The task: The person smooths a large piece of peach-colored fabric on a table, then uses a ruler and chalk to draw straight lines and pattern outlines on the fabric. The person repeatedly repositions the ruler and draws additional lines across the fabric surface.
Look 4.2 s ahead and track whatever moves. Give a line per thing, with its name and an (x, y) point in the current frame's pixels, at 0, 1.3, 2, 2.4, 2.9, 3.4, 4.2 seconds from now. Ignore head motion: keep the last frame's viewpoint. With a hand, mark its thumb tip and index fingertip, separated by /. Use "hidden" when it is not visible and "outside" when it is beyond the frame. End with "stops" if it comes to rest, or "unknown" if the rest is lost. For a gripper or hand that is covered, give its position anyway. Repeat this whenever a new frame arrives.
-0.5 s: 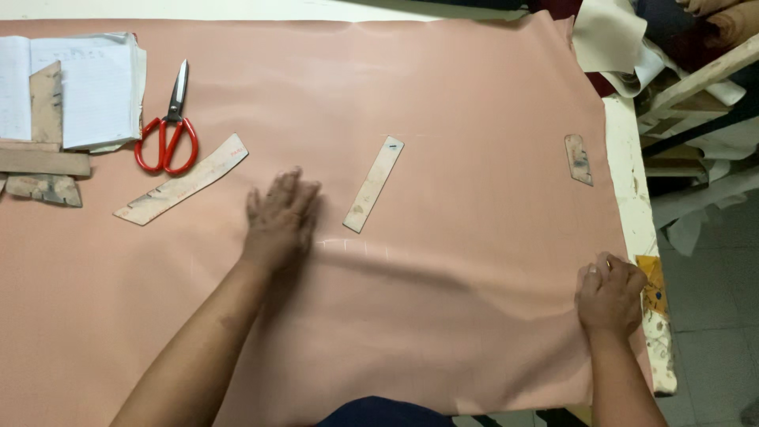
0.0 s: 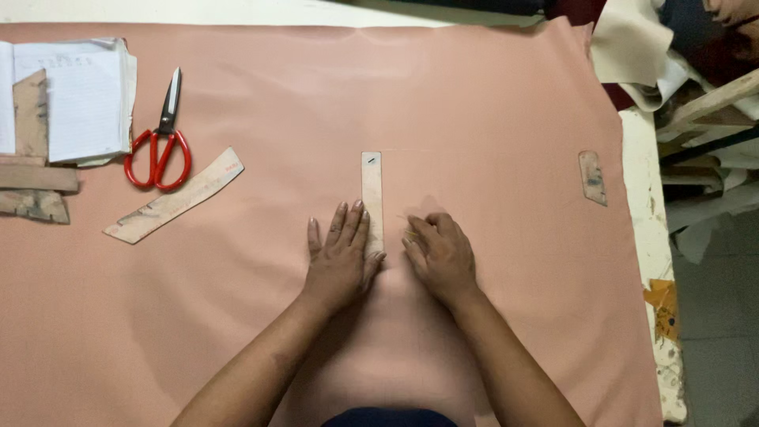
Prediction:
small thin marking tool: (412, 235) (393, 227) (390, 227) (394, 227) (394, 229) (393, 222) (377, 255)
left hand: (382, 250)/(367, 209) (365, 246)/(361, 201) stops
right hand: (407, 241)/(414, 220) (388, 237)/(386, 211) (391, 232)/(382, 209) (390, 231)/(383, 208) (391, 231)/(383, 209) (398, 226)/(391, 217) (380, 259)/(380, 254)

